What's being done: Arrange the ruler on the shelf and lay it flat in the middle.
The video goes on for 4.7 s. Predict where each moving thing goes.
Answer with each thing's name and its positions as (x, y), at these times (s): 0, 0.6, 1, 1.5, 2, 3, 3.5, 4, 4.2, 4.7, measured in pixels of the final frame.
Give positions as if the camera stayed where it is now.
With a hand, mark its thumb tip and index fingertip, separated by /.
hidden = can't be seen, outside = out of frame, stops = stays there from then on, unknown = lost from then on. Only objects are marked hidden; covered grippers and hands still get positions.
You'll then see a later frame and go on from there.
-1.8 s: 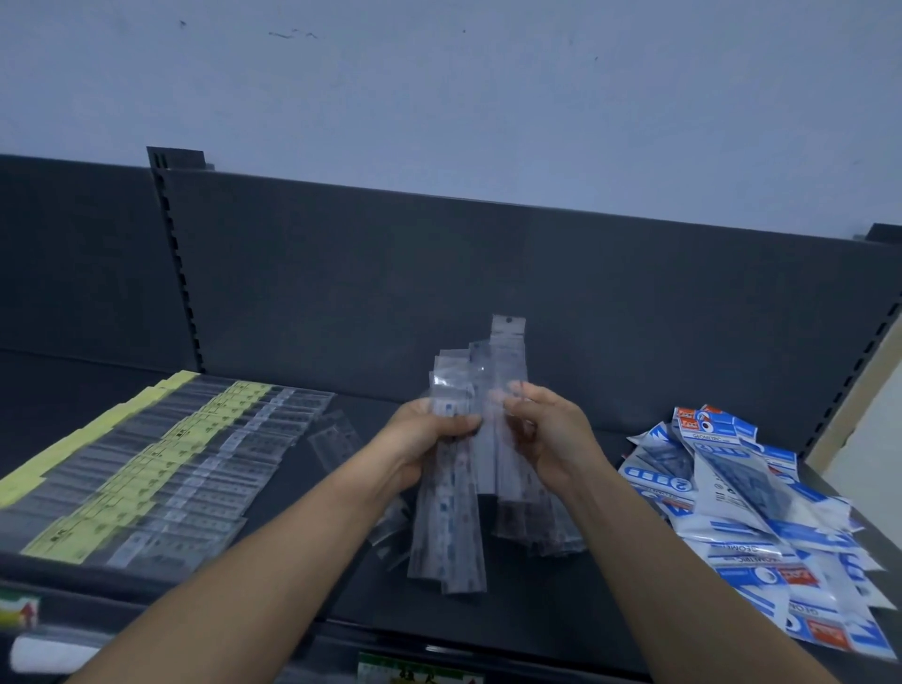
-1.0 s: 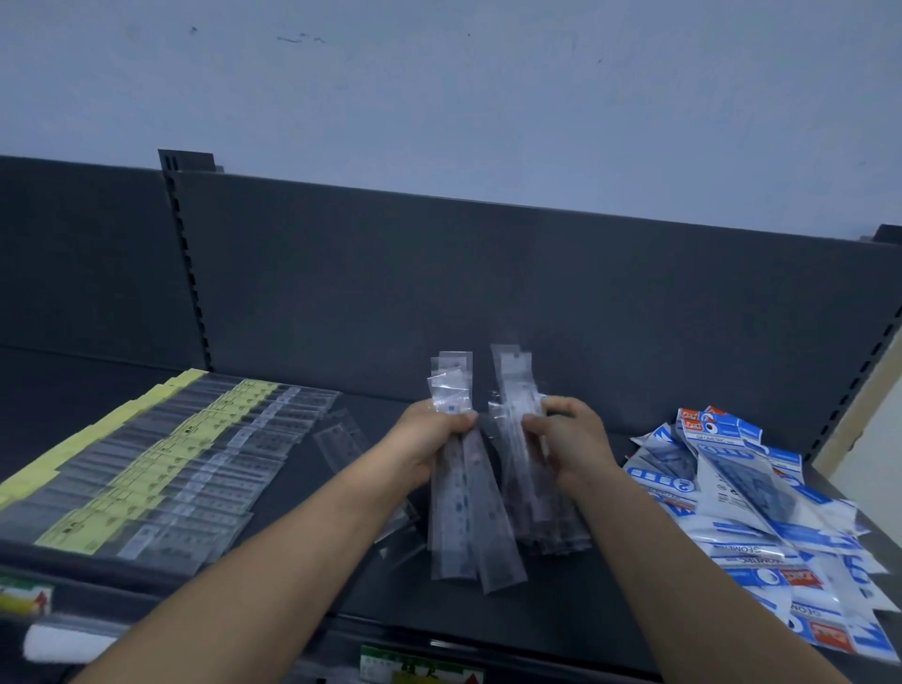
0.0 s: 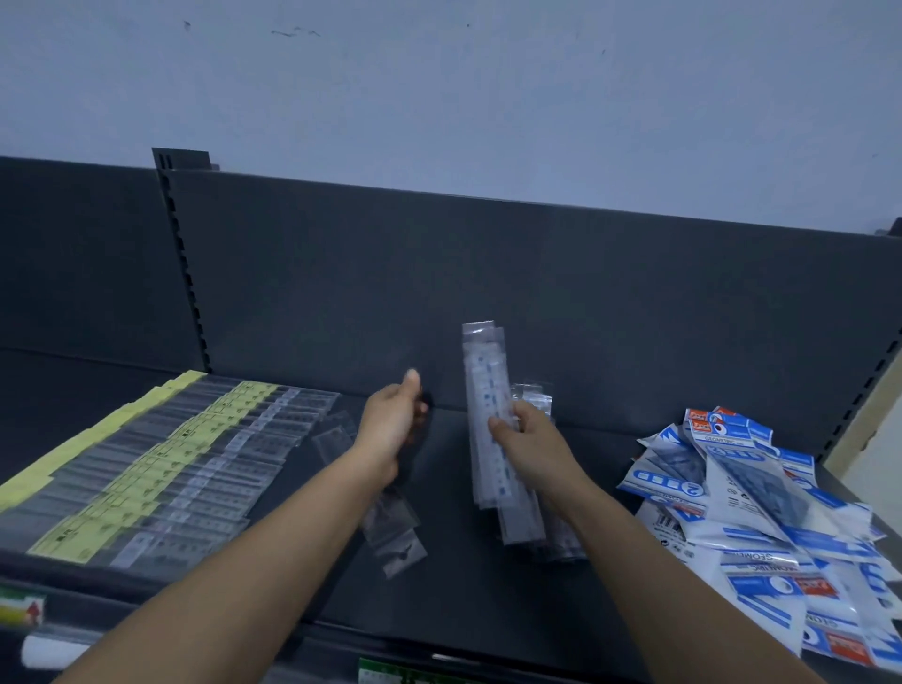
stack of clear packaged rulers: (552, 508) (515, 479) (527, 452) (527, 452) (525, 467) (509, 471) (473, 461) (465, 466) (461, 462) (451, 458)
small bunch of clear packaged rulers: (493, 426) (516, 450) hidden hidden hidden hidden hidden hidden hidden hidden
few rulers in clear sleeves: (374, 496) (378, 484) (395, 474) (396, 443) (488, 431) hidden hidden hidden hidden hidden
left hand: (419, 368)/(428, 392) (424, 489)/(380, 425) (394, 495)/(385, 460) (426, 423)/(409, 413) (446, 391)/(471, 390) (482, 473)/(486, 457) (457, 472)/(427, 392) (453, 480)/(430, 432) (442, 485)/(427, 432) (445, 488)/(408, 430)
right hand: (491, 415)/(488, 417) (467, 424)/(478, 404) (433, 468)/(427, 443) (434, 411)/(434, 414) (527, 417)/(532, 411) (492, 439)/(496, 457) (475, 494)/(465, 463) (502, 508)/(513, 457) (501, 497)/(492, 449) (513, 472)/(505, 424)

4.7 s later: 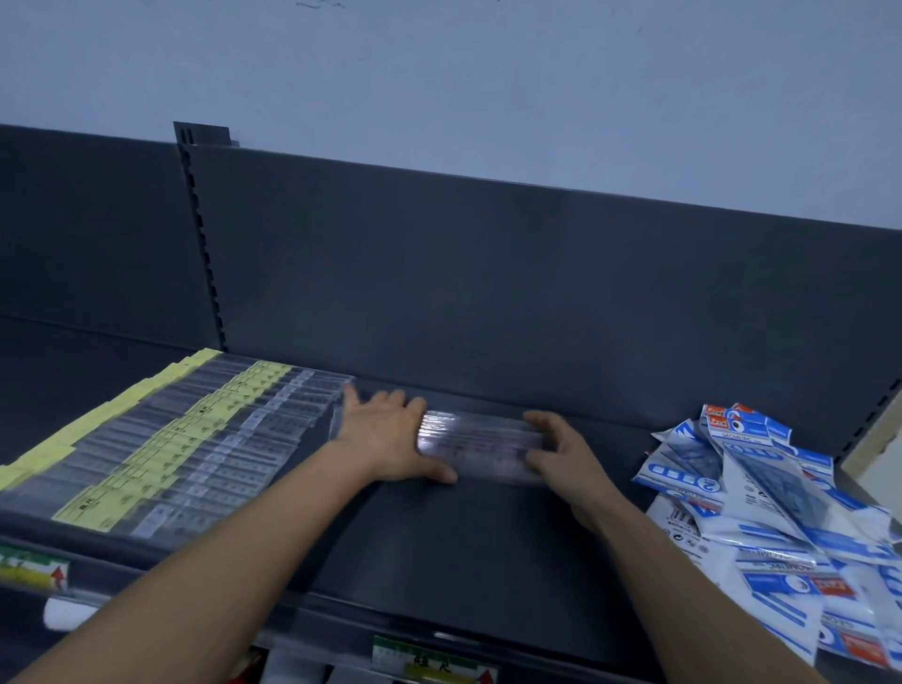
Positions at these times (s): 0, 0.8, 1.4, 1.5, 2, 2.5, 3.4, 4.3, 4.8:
stack of clear packaged rulers: (465, 444) (458, 435) (450, 431) (450, 429) (459, 430) (461, 430) (453, 433) (456, 432) (464, 430)
left hand: (458, 474)/(422, 415) (437, 463)/(418, 389) (437, 451)/(400, 413) (438, 449)/(405, 398) (439, 459)/(421, 395) (440, 453)/(413, 408) (385, 395)/(400, 395) (399, 390)/(400, 368) (452, 457)/(430, 395)
right hand: (527, 460)/(520, 412) (505, 452)/(514, 403) (505, 447)/(510, 401) (504, 443)/(507, 400) (512, 434)/(521, 393) (504, 450)/(518, 395) (501, 457)/(504, 422) (502, 456)/(505, 412) (504, 456)/(503, 423)

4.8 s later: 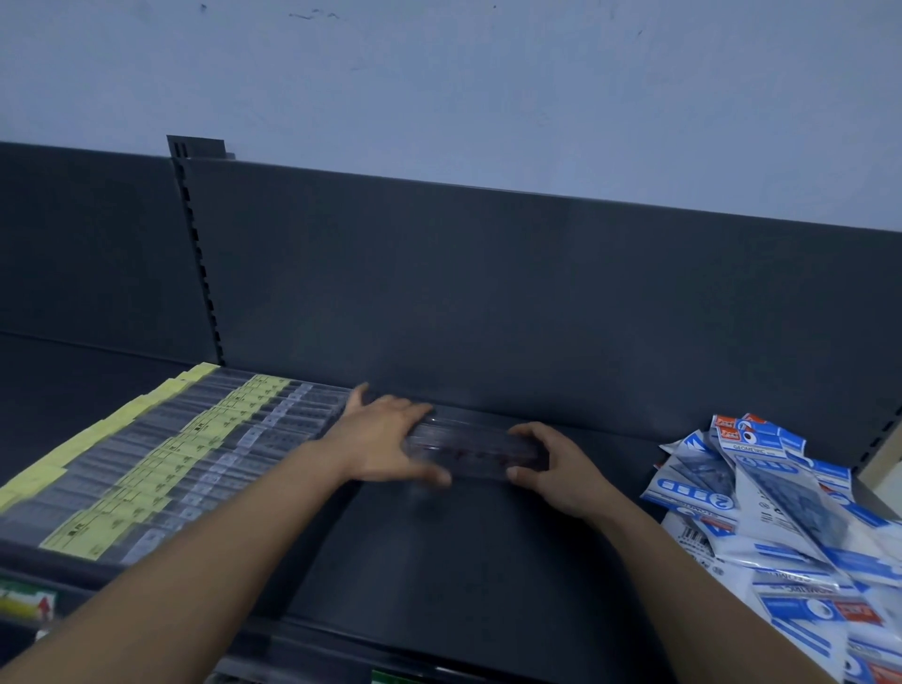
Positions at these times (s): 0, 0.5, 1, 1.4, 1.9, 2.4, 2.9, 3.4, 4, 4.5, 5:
stack of clear packaged rulers: (465, 446) (474, 445) (472, 441) (463, 420) (461, 425) (458, 437) (450, 449) (452, 465) (445, 493) (448, 487) (446, 498)
left hand: (453, 475)/(431, 409) (438, 453)/(430, 396) (429, 445)/(426, 402) (422, 413)/(417, 385) (426, 424)/(428, 405) (458, 443)/(442, 399) (450, 451)/(424, 406) (443, 495)/(422, 440) (427, 567)/(399, 483) (454, 494)/(433, 434) (446, 471)/(430, 421)
right hand: (507, 472)/(506, 437) (532, 472)/(541, 410) (519, 456)/(531, 413) (505, 428)/(511, 408) (510, 424)/(515, 415) (479, 429)/(498, 409) (480, 447)/(500, 421) (486, 494)/(504, 455) (467, 566)/(491, 506) (477, 476)/(503, 437) (479, 467)/(486, 449)

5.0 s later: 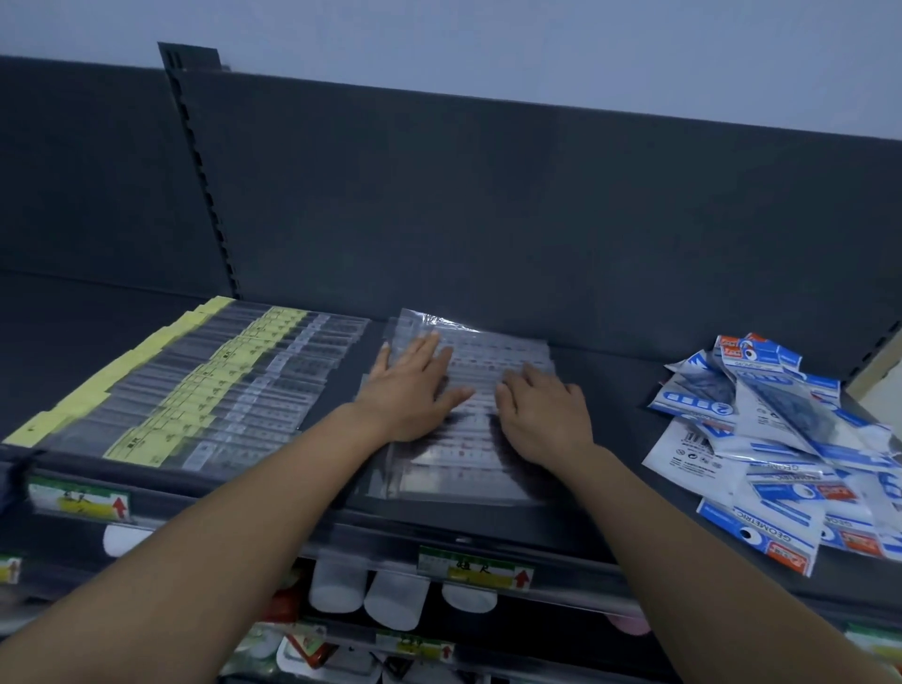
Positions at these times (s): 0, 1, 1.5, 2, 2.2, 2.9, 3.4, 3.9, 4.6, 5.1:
stack of clear packaged rulers: (468, 413) (467, 416) (466, 420) (469, 428) (469, 428) (467, 432) (468, 438) (469, 428) stops
left hand: (469, 389)/(449, 345) (463, 426)/(442, 371) (450, 463)/(429, 393) (417, 382)/(407, 341) (418, 374)/(413, 333) (415, 347)/(411, 326) (430, 356)/(432, 333) (421, 381)/(418, 345) (416, 434)/(423, 392) (434, 480)/(418, 406)
right hand: (500, 384)/(503, 370) (490, 426)/(503, 387) (482, 450)/(507, 408) (539, 416)/(536, 365) (533, 411)/(529, 370) (540, 373)/(538, 352) (519, 367)/(522, 349) (541, 378)/(533, 360) (561, 440)/(540, 398) (509, 461)/(522, 422)

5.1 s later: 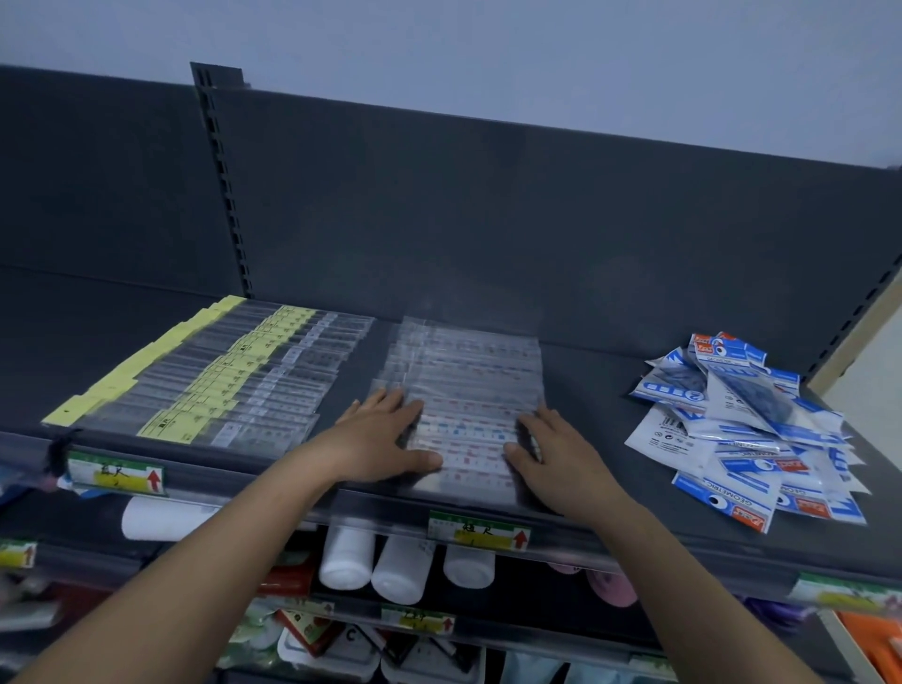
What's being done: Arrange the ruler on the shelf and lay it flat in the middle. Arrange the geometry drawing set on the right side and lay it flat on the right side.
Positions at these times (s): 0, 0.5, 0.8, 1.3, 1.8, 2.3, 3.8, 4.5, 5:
pile of blue and white geometry set packs: (744, 429) (744, 429) (744, 429) (720, 435) (648, 439) (653, 455) stops
blue and white geometry set pack: hidden hidden hidden (867, 395) (832, 367) (888, 328) outside outside outside
left hand: (440, 456)/(424, 394) (505, 398)/(493, 352) (635, 391)/(607, 353) (730, 402)/(682, 380) (648, 369)/(637, 368) (683, 335)/(683, 346) (705, 383)/(695, 329) (736, 376)/(713, 360) (718, 355)/(719, 329)
right hand: (506, 441)/(518, 409) (601, 403)/(607, 364) (710, 394)/(732, 363) (750, 408)/(756, 407) (670, 405)/(687, 401) (725, 355)/(722, 352) (729, 350)/(717, 388) (763, 363)/(733, 358) (772, 366)/(765, 372)

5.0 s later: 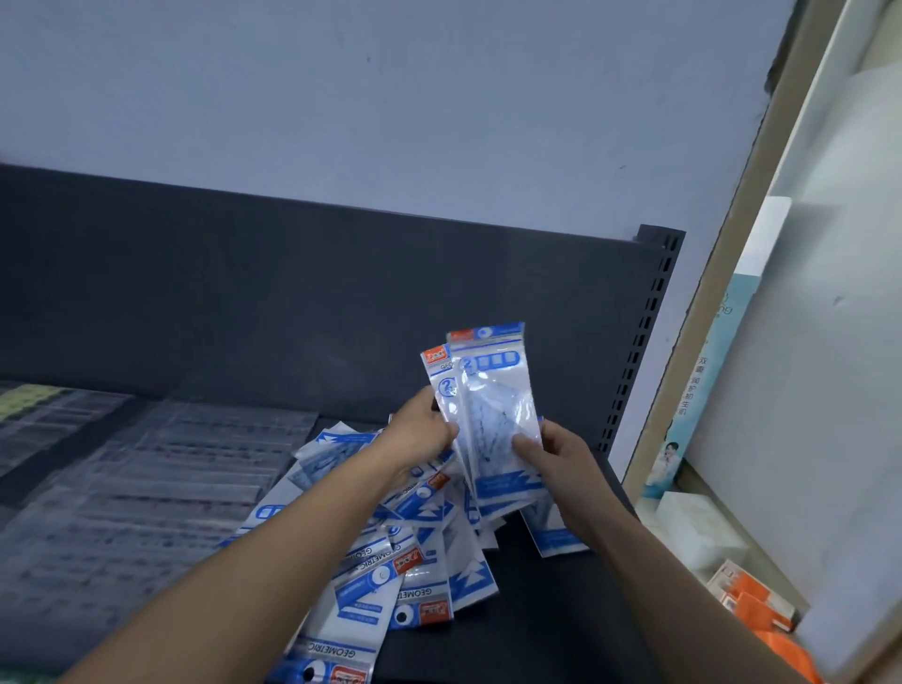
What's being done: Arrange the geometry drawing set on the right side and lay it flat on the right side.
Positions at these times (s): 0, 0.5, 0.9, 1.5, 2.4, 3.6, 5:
blue and white geometry set pack: (496, 416) (521, 475) (511, 496) (511, 496) (511, 496) (511, 496) hidden
blue and white geometry set pack: hidden hidden (388, 503) (406, 445) (454, 434) (511, 403) (562, 488)
blue and white geometry set pack: hidden (410, 467) (439, 479) (471, 404) (490, 382) (523, 374) hidden
blue and white geometry set pack: hidden hidden hidden (348, 519) (348, 519) (348, 519) (423, 414)
left hand: (459, 429)/(465, 400) (430, 478)/(380, 435) (416, 491)/(397, 437) (416, 430)/(414, 411) (425, 408)/(405, 373) (450, 404)/(428, 416) (439, 366)/(410, 382)
right hand: (514, 439)/(512, 446) (530, 466)/(536, 439) (417, 444)/(455, 489) (491, 386)/(478, 395) (499, 407)/(490, 412) (499, 401)/(498, 393) (439, 420)/(455, 410)

